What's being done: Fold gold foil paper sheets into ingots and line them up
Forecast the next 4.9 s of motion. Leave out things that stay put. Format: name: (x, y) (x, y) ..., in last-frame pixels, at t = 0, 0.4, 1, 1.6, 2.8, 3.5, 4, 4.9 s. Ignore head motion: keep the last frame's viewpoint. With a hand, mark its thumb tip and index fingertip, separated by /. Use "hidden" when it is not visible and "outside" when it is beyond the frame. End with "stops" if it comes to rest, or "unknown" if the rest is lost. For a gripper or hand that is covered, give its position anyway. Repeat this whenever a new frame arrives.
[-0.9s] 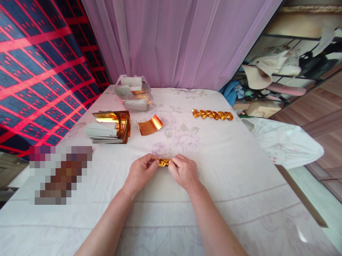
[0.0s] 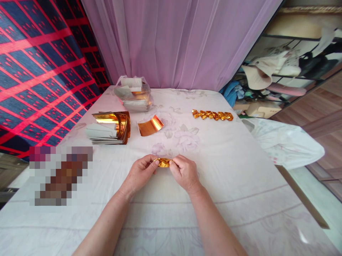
left hand: (159, 161)/(160, 165) (156, 163)/(160, 161) (159, 162)/(160, 163) (156, 161)/(156, 164) (157, 161)/(158, 166) (156, 160)/(156, 166) (156, 161)/(158, 162) (152, 160)/(155, 156)
right hand: (172, 161)/(173, 170) (171, 162)/(173, 172) (171, 162)/(172, 171) (170, 163)/(171, 173) (172, 161)/(173, 171) (172, 161)/(173, 171) (172, 159)/(169, 167) (169, 159)/(166, 158)

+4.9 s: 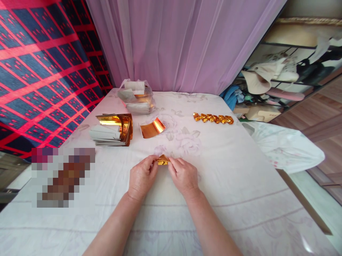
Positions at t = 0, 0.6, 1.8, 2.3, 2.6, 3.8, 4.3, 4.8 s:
right hand: (172, 161)/(168, 161) (172, 166)/(165, 163) (165, 163)/(168, 164) (164, 157)/(168, 163) (164, 157)/(168, 163) (172, 165)/(169, 164) (170, 156)/(167, 157) (171, 156)/(169, 161)

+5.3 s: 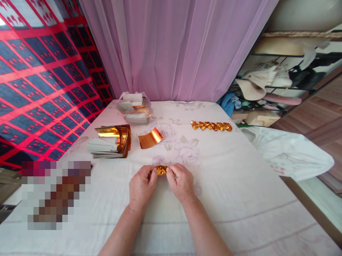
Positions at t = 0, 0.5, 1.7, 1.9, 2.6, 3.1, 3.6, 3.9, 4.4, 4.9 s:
gold foil ingot: (161, 170) (162, 171) (162, 172) (162, 171) (163, 171) (164, 169) (163, 165) (160, 162) (159, 165) (186, 131)
left hand: (153, 169)/(156, 171) (155, 168)/(157, 172) (156, 168)/(155, 178) (156, 168)/(156, 176) (155, 168)/(156, 176) (156, 167)/(156, 173) (155, 166)/(155, 164) (152, 166)/(154, 163) (152, 165)/(151, 159) (149, 162)/(149, 159)
right hand: (170, 167)/(169, 176) (170, 168)/(170, 177) (171, 169)/(172, 181) (171, 170)/(172, 181) (172, 169)/(172, 180) (173, 166)/(169, 170) (172, 166)/(167, 165) (169, 168)/(166, 165) (171, 169)/(170, 175) (192, 135)/(192, 139)

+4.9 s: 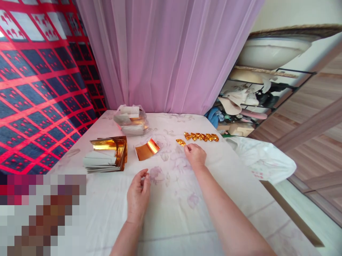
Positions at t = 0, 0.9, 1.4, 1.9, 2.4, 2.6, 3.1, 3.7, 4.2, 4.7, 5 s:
gold foil ingot: (181, 142) (180, 136) stops
gold foil paper sheet: (147, 149) (147, 149) (147, 149) (147, 149) (147, 150) (147, 149) (160, 151) (160, 190) (163, 192) (164, 195) (164, 203)
left hand: (148, 175)/(147, 171) (149, 175)/(148, 172) (149, 175)/(149, 172) (149, 175)/(148, 171) (147, 174)/(148, 171) (147, 174)/(148, 170) (146, 173)/(146, 169) (135, 172)/(145, 170) (155, 178)/(160, 184) (157, 176)/(159, 186) (153, 195)/(159, 188)
right hand: (187, 147)/(186, 150) (181, 140)/(181, 144) (183, 139)/(183, 141) (179, 140)/(179, 145) (158, 149)/(159, 151) (160, 148)/(160, 151) (175, 160)/(172, 160) (174, 208)/(171, 209) (173, 208)/(171, 212) (175, 202)/(174, 206) (177, 210)/(175, 213)

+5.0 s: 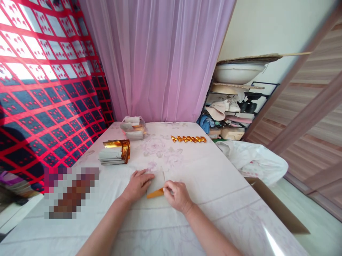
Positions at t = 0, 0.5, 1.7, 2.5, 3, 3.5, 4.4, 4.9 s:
gold foil paper sheet: (157, 185) (155, 197) (154, 191) (155, 191) (155, 191) (154, 190) (151, 193) (152, 193)
left hand: (149, 182)/(154, 178) (144, 201)/(156, 193) (142, 200)/(153, 192) (141, 199)/(152, 192) (142, 201)/(153, 194) (146, 194)/(146, 182) (144, 191)/(145, 192) (143, 189)/(145, 189)
right hand: (165, 188)/(164, 192) (164, 191)/(163, 194) (162, 185)/(161, 185) (162, 185)/(162, 186) (163, 186)/(162, 184) (162, 185)/(161, 182) (162, 188)/(161, 190) (163, 188)/(162, 191)

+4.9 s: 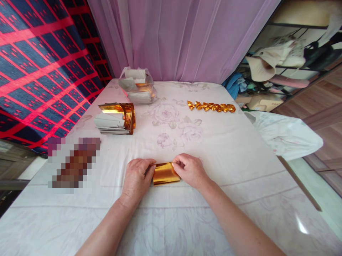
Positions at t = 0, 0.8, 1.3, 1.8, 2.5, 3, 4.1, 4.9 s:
left hand: (153, 165)/(155, 164) (154, 165)/(157, 165) (156, 167)/(158, 165) (157, 172)/(157, 166) (158, 174)/(158, 166) (161, 178)/(158, 166) stops
right hand: (176, 164)/(175, 167) (176, 164)/(173, 165) (176, 165)/(170, 165) (170, 167)/(171, 166) (170, 173)/(171, 166) (174, 178)/(172, 168) (172, 171)/(168, 175) (171, 180)/(174, 183)

